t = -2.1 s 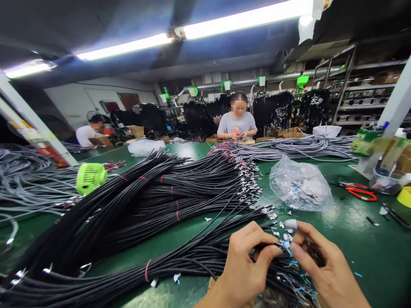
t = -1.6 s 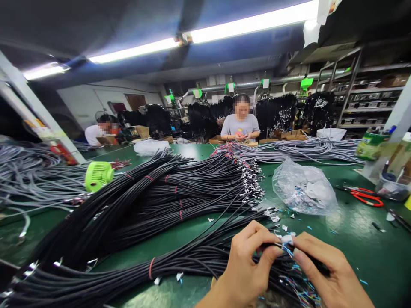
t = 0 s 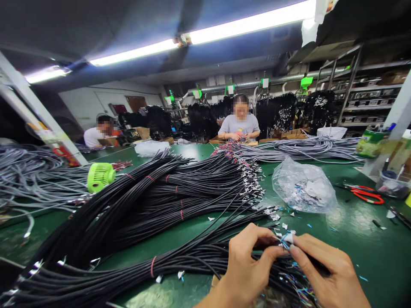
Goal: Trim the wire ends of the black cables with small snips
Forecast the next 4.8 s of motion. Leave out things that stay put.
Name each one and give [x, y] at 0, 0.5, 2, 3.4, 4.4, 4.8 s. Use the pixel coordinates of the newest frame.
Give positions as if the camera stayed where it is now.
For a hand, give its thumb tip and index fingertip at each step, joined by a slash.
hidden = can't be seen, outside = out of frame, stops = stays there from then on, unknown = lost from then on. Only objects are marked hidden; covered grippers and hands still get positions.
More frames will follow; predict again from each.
small black snips: [315, 263] [314, 256] [306, 261] [314, 275] [311, 269] [312, 272]
left hand: [280, 246]/[278, 244] [280, 239]/[280, 266] [278, 243]/[280, 252] [280, 248]/[282, 266] [283, 246]/[283, 266] [286, 241]/[276, 270]
right hand: [291, 252]/[282, 243] [291, 250]/[290, 249] [284, 252]/[284, 268] [294, 259]/[291, 268] [290, 253]/[301, 279] [289, 253]/[290, 273]

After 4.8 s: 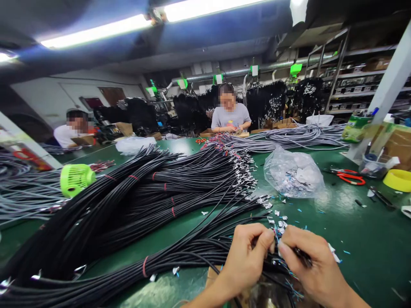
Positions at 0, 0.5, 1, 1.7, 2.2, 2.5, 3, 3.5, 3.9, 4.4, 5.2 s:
small black snips: [302, 256] [299, 247] [311, 243] [304, 240] [314, 257] [304, 241] [305, 249] [305, 248] [305, 248] [305, 247] [304, 242]
black cable with stripped end: [256, 241] [257, 245] [255, 244] [253, 242] [258, 246] [251, 241] [252, 243] [253, 244] [252, 247] [256, 252] [251, 240]
left hand: [277, 230]/[269, 258] [276, 236]/[270, 265] [275, 244]/[273, 251] [273, 241]/[272, 249] [276, 242]/[281, 239] [267, 236]/[272, 234] [270, 239]/[274, 236] [270, 239]/[274, 237] [271, 240]/[276, 235] [267, 238]/[272, 231] [267, 231]/[270, 248]
right hand: [281, 241]/[282, 259] [280, 242]/[279, 255] [287, 233]/[284, 233] [290, 236]/[279, 227] [291, 245]/[289, 243] [287, 240]/[280, 220] [282, 244]/[272, 231] [281, 243]/[271, 232] [281, 243]/[271, 230] [281, 241]/[272, 230] [280, 240]/[279, 234]

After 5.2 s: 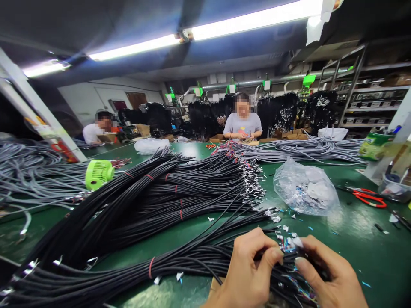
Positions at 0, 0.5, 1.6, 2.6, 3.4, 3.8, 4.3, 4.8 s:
small black snips: [318, 264] [312, 250] [321, 259] [326, 251] [336, 266] [344, 265] [331, 246] [337, 260]
black cable with stripped end: [261, 254] [268, 251] [261, 254] [265, 255] [265, 256] [268, 258] [271, 260] [270, 263]
left hand: [279, 247]/[281, 266] [288, 255]/[288, 260] [281, 243]/[286, 270] [287, 252]/[286, 263] [286, 256]/[285, 262] [284, 257]/[284, 266] [291, 264]/[289, 272] [287, 263]/[288, 272]
right hand: [292, 259]/[290, 251] [293, 248]/[291, 257] [295, 246]/[293, 257] [294, 244]/[291, 251] [297, 250]/[299, 244] [301, 249]/[303, 242] [301, 247]/[296, 238] [298, 254]/[301, 247]

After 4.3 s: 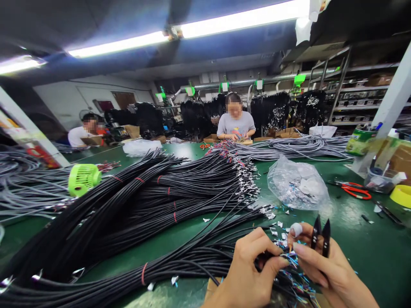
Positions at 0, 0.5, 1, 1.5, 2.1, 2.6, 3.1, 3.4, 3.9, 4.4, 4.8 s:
small black snips: [320, 238] [326, 251] [327, 257] [319, 263] [324, 260] [323, 255] [318, 245] [322, 257] [314, 257] [326, 258] [305, 253]
black cable with stripped end: [265, 256] [264, 259] [263, 256] [260, 255] [266, 256] [262, 255] [263, 257] [262, 255] [262, 259] [256, 252] [253, 251]
left hand: [284, 258]/[283, 266] [281, 257]/[282, 266] [281, 255]/[280, 265] [273, 243]/[278, 265] [282, 255]/[286, 255] [278, 246]/[279, 272] [280, 255]/[280, 264] [270, 249]/[276, 256] [271, 251]/[277, 257] [274, 247]/[274, 258] [268, 245]/[264, 257]
right hand: [293, 241]/[289, 233] [291, 248]/[293, 241] [290, 249]/[291, 240] [288, 253]/[286, 244] [292, 248]/[292, 242] [290, 248]/[287, 236] [287, 246]/[287, 238] [289, 249]/[288, 238] [287, 247]/[285, 239] [299, 247]/[295, 236] [291, 252]/[284, 237]

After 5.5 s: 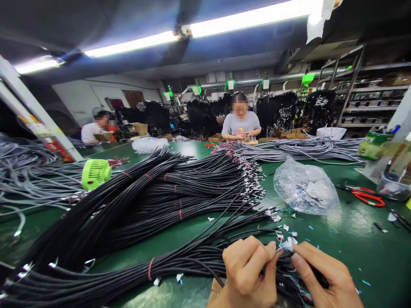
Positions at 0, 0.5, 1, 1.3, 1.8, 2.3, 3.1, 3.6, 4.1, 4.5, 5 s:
small black snips: [317, 274] [312, 271] [320, 274] [320, 276] [325, 271] [320, 268] [311, 249] [321, 253] [357, 227] [338, 263] [337, 268]
black cable with stripped end: [266, 267] [272, 256] [267, 256] [262, 255] [274, 260] [270, 264] [272, 262] [268, 255] [267, 255] [267, 249] [269, 249]
left hand: [269, 248]/[277, 256] [267, 252]/[276, 252] [272, 251]/[281, 256] [275, 241]/[274, 268] [281, 250]/[259, 274] [288, 258]/[277, 289] [288, 258]/[286, 268] [283, 251]/[285, 267] [285, 256]/[281, 264] [281, 245]/[284, 255] [280, 248]/[286, 253]
right hand: [292, 262]/[282, 250] [287, 259]/[279, 250] [295, 258]/[287, 248] [297, 263]/[290, 249] [302, 258]/[294, 248] [296, 261]/[304, 274] [302, 243]/[302, 248] [299, 247]/[305, 258] [334, 223]/[335, 225] [305, 247]/[302, 231] [305, 254]/[303, 245]

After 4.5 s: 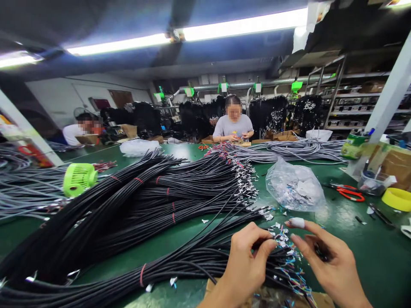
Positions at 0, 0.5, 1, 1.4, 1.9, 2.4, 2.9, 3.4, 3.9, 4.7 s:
small black snips: [321, 252] [320, 255] [318, 253] [316, 254] [307, 253] [318, 260] [319, 261] [317, 263] [314, 254] [317, 248]
black cable with stripped end: [259, 245] [261, 244] [262, 249] [262, 250] [260, 253] [257, 252] [262, 255] stops
left hand: [272, 240]/[275, 249] [271, 243]/[277, 246] [274, 241]/[279, 259] [275, 244]/[278, 259] [276, 242]/[274, 268] [273, 240]/[272, 269] [275, 248]/[278, 265] [274, 246]/[276, 265] [272, 246]/[277, 264] [276, 245]/[279, 266]
right hand: [293, 240]/[291, 225] [293, 246]/[291, 238] [292, 245]/[290, 236] [291, 250]/[286, 235] [284, 254]/[276, 247] [290, 253]/[286, 245] [292, 251]/[288, 242] [293, 253]/[286, 249] [284, 249]/[283, 237] [291, 238]/[285, 230]

